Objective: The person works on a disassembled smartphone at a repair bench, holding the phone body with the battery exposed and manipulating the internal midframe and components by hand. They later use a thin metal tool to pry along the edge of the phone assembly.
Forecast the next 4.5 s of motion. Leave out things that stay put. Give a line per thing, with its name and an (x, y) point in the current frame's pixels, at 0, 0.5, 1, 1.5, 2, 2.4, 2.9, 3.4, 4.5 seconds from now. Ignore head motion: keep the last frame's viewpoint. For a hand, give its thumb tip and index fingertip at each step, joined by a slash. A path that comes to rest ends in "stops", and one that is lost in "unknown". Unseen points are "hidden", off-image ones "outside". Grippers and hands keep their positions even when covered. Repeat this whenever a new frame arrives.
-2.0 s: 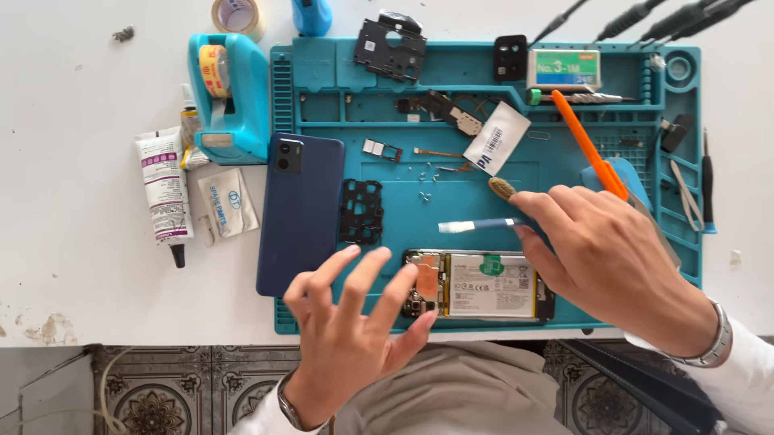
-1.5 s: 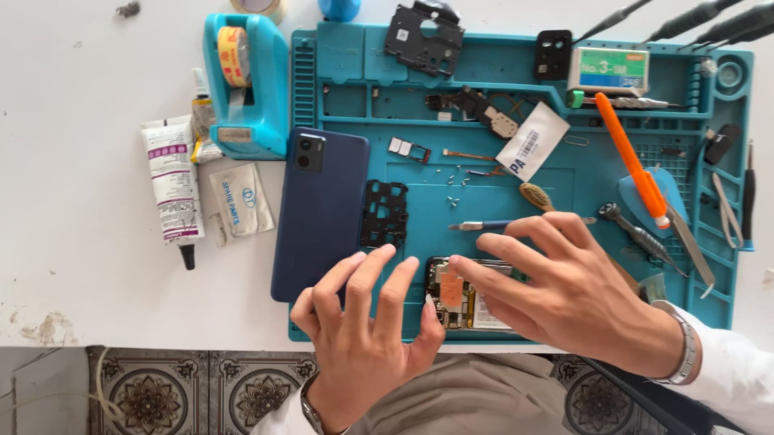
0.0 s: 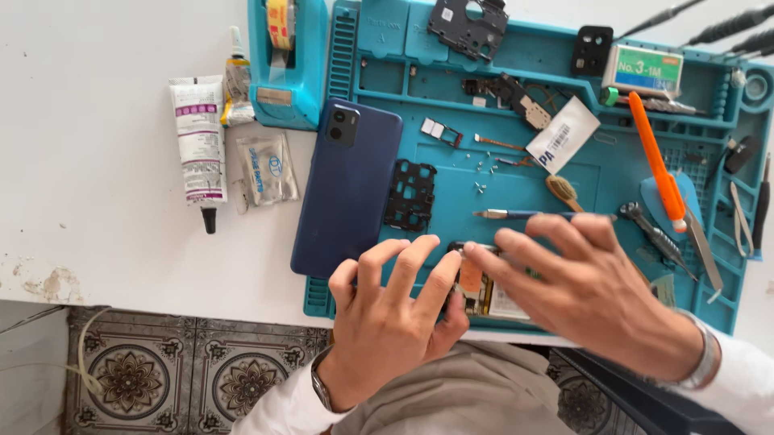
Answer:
left hand: (451, 289)/(451, 254) (455, 298)/(457, 270) (456, 302)/(447, 296) (452, 300)/(456, 269) (455, 298)/(454, 271) (454, 296)/(454, 274) (454, 300)/(457, 270) (458, 297)/(455, 279) (474, 333)/(477, 284)
right hand: (507, 287)/(475, 251) (499, 285)/(473, 256) (514, 285)/(480, 260) (494, 292)/(471, 259) (496, 293)/(474, 260) (502, 287)/(473, 260) (498, 289)/(474, 261) (511, 291)/(479, 264) (558, 332)/(565, 287)

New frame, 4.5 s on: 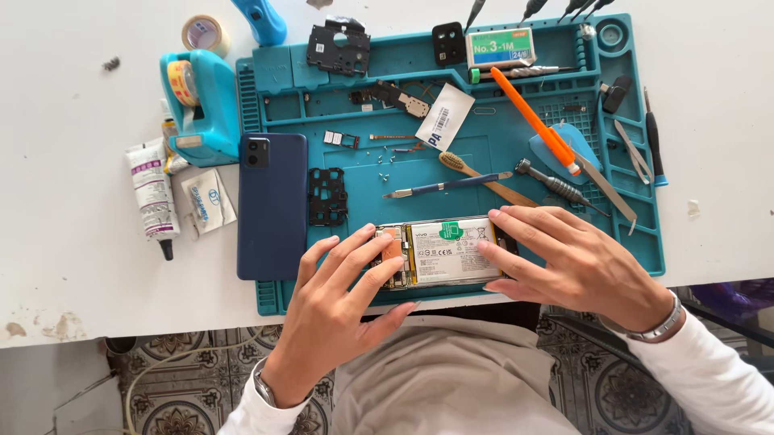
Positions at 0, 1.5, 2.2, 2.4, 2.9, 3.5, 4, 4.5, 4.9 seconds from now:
opened smartphone body with exposed battery: (445, 253) (434, 226) (432, 225) (431, 226) (430, 226) (446, 228) (456, 244) (444, 227) (436, 226)
blue-handled metal pry knife: (450, 185) (450, 185) (450, 185) (450, 185) (450, 185) (450, 185) (494, 170) (598, 243) (582, 221)
left hand: (409, 304)/(397, 259) (404, 231)/(402, 229) (403, 230)/(402, 229) (403, 230)/(401, 230) (405, 232)/(403, 229) (403, 242)/(399, 239) (401, 276)/(409, 265) (414, 249)/(405, 242) (410, 240)/(403, 238)
right hand: (493, 291)/(478, 246) (457, 232)/(449, 228) (459, 232)/(446, 226) (456, 232)/(445, 226) (457, 233)/(442, 225) (463, 200)/(452, 190) (497, 185)/(501, 166) (518, 248)/(528, 227) (495, 229)/(507, 212)

